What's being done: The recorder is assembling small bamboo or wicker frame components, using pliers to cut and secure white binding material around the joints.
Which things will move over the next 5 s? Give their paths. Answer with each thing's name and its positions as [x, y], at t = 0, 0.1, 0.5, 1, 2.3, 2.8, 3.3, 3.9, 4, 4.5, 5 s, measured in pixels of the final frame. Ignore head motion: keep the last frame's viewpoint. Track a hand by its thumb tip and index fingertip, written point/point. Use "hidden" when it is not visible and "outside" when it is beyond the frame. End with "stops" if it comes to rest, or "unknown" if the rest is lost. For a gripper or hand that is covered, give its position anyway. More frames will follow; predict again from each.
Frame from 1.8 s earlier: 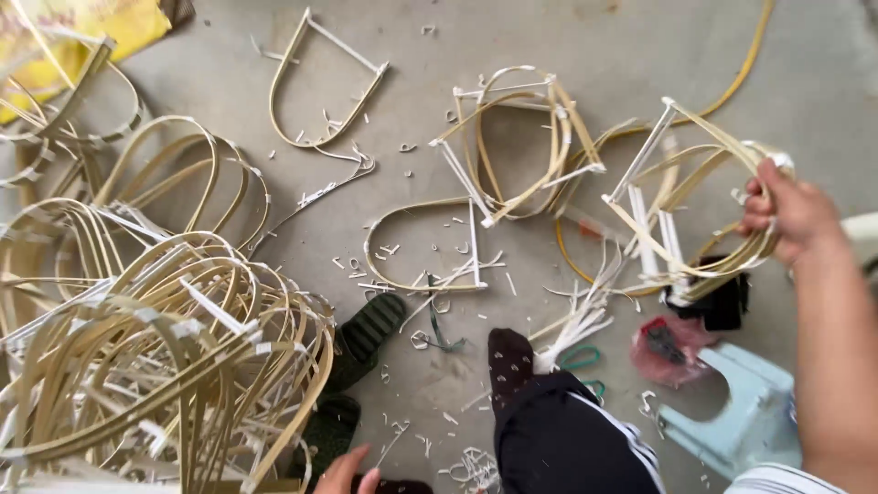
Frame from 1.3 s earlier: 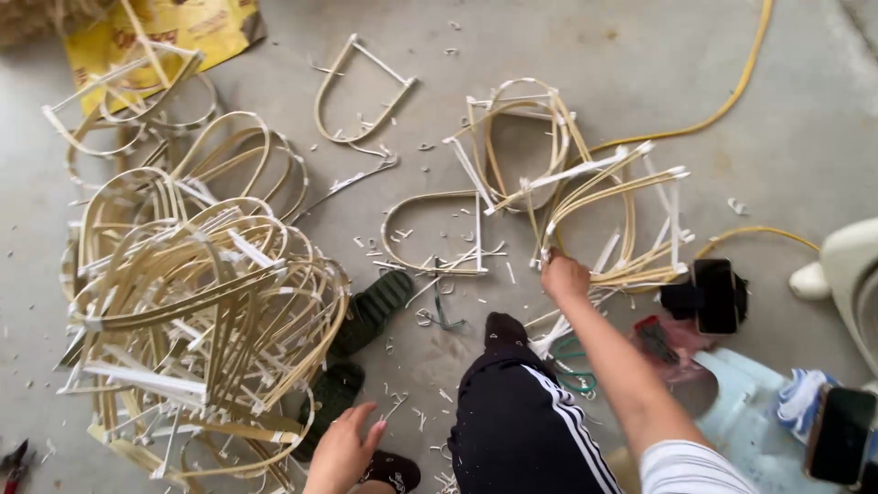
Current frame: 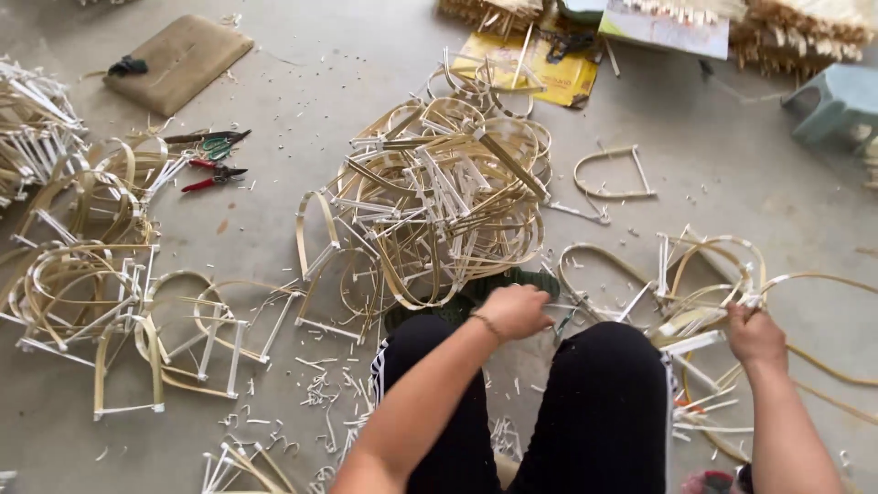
U-shaped bamboo frame with white crossbar: [720, 305] [732, 303] [730, 300] [806, 368] [741, 390] [729, 360] [724, 359] [679, 380] [624, 391] [580, 356] [550, 350]
U-shaped bamboo frame with white crossbar: [823, 336] [827, 338] hidden hidden [730, 353] stops
left hand: [552, 324]/[538, 308] [524, 339]/[510, 317] [496, 482]/[494, 482] [488, 447]/[485, 435] [516, 435]/[487, 423] [517, 461]/[496, 456] [537, 445]/[520, 436] [529, 428]/[518, 422] [518, 385]/[521, 379] [517, 349]/[516, 339] [496, 334]/[495, 316]
right hand: [731, 301]/[740, 310] [725, 303]/[733, 308] [677, 321]/[668, 329] [716, 371]/[711, 370] [725, 412]/[717, 403] [702, 378]/[700, 374] [699, 369]/[697, 365] [676, 424]/[651, 411] [618, 471]/[600, 447] [582, 493]/[570, 456] [598, 437]/[591, 425]

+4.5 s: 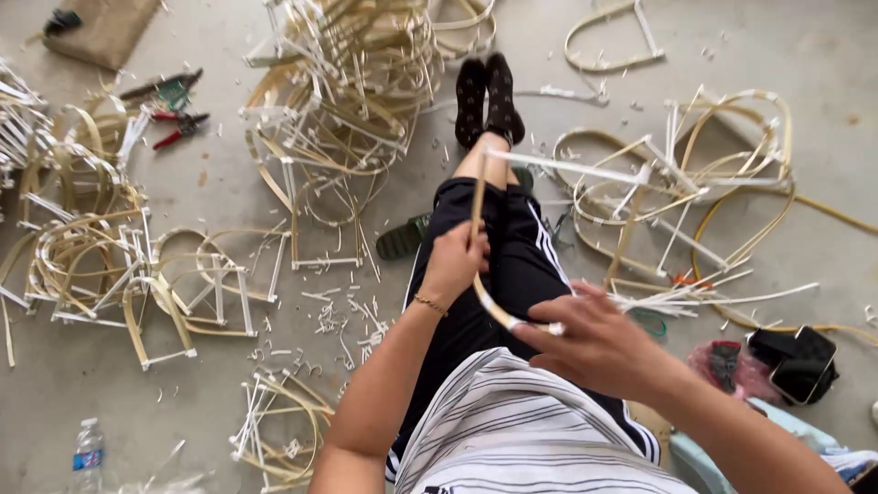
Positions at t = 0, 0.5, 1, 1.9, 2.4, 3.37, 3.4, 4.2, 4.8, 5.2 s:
U-shaped bamboo frame with white crossbar: [542, 233] [517, 235] [571, 228] [518, 275] [529, 269] [526, 279] [527, 278] [529, 276] [538, 241] [519, 222]
left hand: [485, 240]/[486, 231] [457, 226]/[457, 208] [494, 248]/[474, 213] [517, 284]/[502, 295] [519, 259]/[510, 273] [517, 281]/[515, 292] [517, 282]/[515, 294] [528, 262]/[523, 288] [524, 300]/[521, 301] [518, 324]/[518, 312]
right hand: [540, 358]/[524, 325] [571, 312]/[566, 302] [579, 263]/[565, 265] [541, 296]/[546, 307] [552, 261]/[541, 270] [542, 283]/[544, 291] [542, 286]/[544, 294] [554, 260]/[545, 273] [601, 231]/[603, 216] [588, 236]/[566, 222]

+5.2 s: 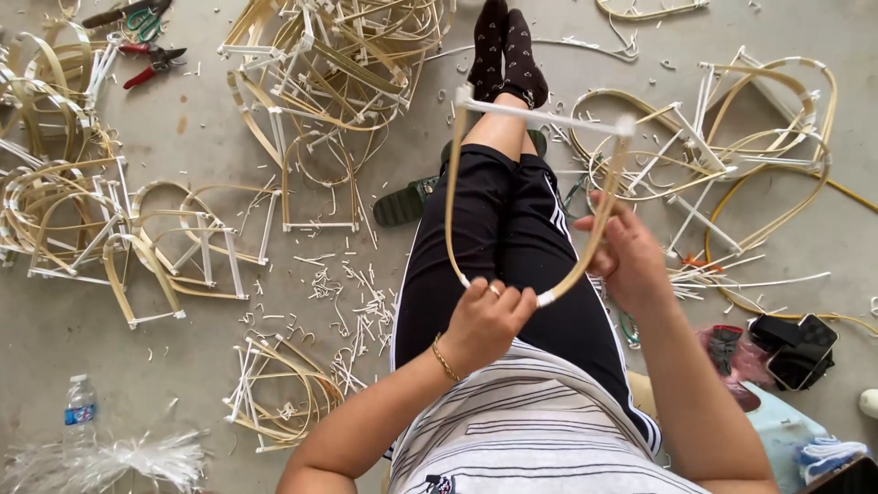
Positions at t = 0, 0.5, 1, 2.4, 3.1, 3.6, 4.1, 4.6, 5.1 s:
U-shaped bamboo frame with white crossbar: [538, 199] [534, 253] [536, 252] [375, 316] [460, 419] [478, 428] [476, 423] [470, 412] [436, 306]
red-handled pliers: hidden hidden hidden [604, 319] [580, 325] [578, 323] [575, 326] [565, 323] [605, 305]
left hand: [527, 310]/[528, 298] [467, 226]/[444, 191] [448, 204]/[452, 185] [441, 224]/[449, 245] [520, 296]/[535, 291] [524, 310]/[538, 303] [521, 309]/[537, 308] [518, 309]/[531, 307] [445, 206]/[469, 230]
right hand: [614, 221]/[590, 202] [591, 257]/[584, 230] [587, 313]/[591, 273] [604, 334]/[628, 326] [594, 385]/[568, 314] [592, 381]/[568, 306] [590, 384]/[567, 308] [575, 371]/[562, 324] [589, 322]/[584, 301]

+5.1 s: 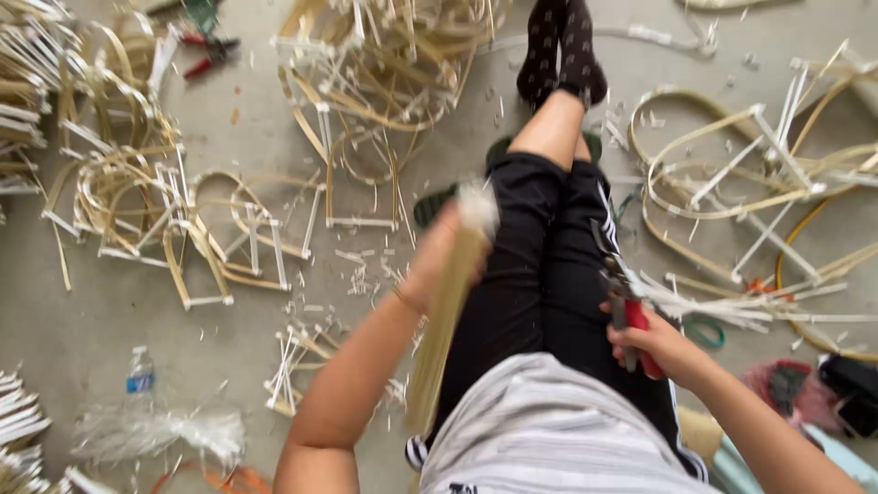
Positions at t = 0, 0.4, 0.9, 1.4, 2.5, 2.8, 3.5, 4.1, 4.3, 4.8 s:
U-shaped bamboo frame with white crossbar: [450, 302] [481, 189] [520, 46] stops
U-shaped bamboo frame with white crossbar: [720, 162] [720, 162] [720, 162] [646, 207] [663, 209] [692, 281] [602, 220] [584, 197] [532, 188] [562, 214]
red-handled pliers: [628, 318] [639, 305] [622, 295] [622, 295] hidden hidden hidden hidden hidden hidden
left hand: [460, 202]/[484, 228] [451, 165]/[428, 132] [496, 225]/[487, 191] [555, 219]/[556, 185] [528, 284]/[519, 273] [537, 307]/[528, 292] [500, 237]/[527, 252] [544, 288]/[553, 277] [518, 251]/[525, 245] [484, 226]/[509, 229]
right hand: [611, 334]/[607, 310] [634, 328]/[664, 306] [655, 232]/[662, 212] [692, 225]/[694, 216] [603, 260]/[589, 260] [600, 262]/[590, 259] [635, 247]/[616, 248] [595, 260]/[581, 246] [594, 276]/[595, 251] [619, 284]/[615, 236]

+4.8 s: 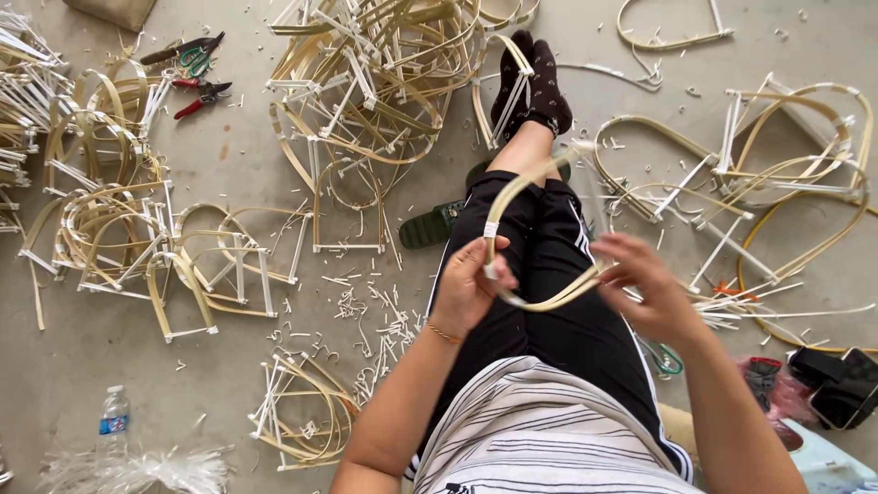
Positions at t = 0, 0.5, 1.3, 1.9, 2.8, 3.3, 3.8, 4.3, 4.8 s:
U-shaped bamboo frame with white crossbar: [546, 226] [621, 140] outside outside outside [621, 221] hidden hidden hidden
U-shaped bamboo frame with white crossbar: [672, 236] [672, 236] [672, 236] [672, 236] [672, 236] [672, 236] [672, 236] [672, 236] [679, 207]
left hand: [476, 241]/[499, 243] [478, 157]/[474, 138] [527, 252]/[521, 237] [529, 251]/[521, 240] [525, 247]/[519, 237] [529, 246]/[522, 235] [532, 249]/[525, 241] [526, 246]/[519, 233] [531, 240]/[525, 233]
right hand: [604, 288]/[596, 244] [724, 137]/[719, 140] outside outside outside [675, 127]/[698, 142] outside [632, 218]/[639, 217] [600, 226]/[612, 223]

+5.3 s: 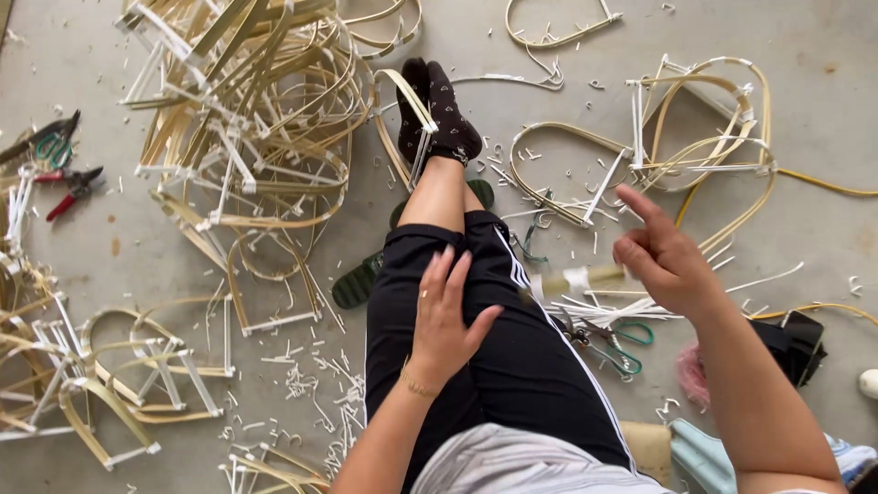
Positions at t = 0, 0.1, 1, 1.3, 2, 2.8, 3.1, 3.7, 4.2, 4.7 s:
U-shaped bamboo frame with white crossbar: [583, 280] [576, 311] [494, 402] [494, 389] [503, 402] [484, 398] [488, 396] [495, 392] [493, 388] [518, 344]
left hand: [498, 307]/[467, 257] [530, 334]/[513, 278] [478, 400]/[469, 404] [479, 385]/[471, 400] [488, 389]/[472, 406] [478, 366]/[471, 385] [480, 364]/[472, 383] [480, 359]/[474, 376] [469, 356]/[461, 375] [519, 452]/[487, 447]
right hand: [620, 249]/[621, 196] [605, 274]/[599, 220] [518, 396]/[522, 403] [515, 379]/[523, 397] [518, 403]/[535, 392] [488, 400]/[489, 379] [490, 395]/[491, 373] [528, 390]/[522, 375] [532, 405]/[523, 392] [581, 333]/[542, 324]

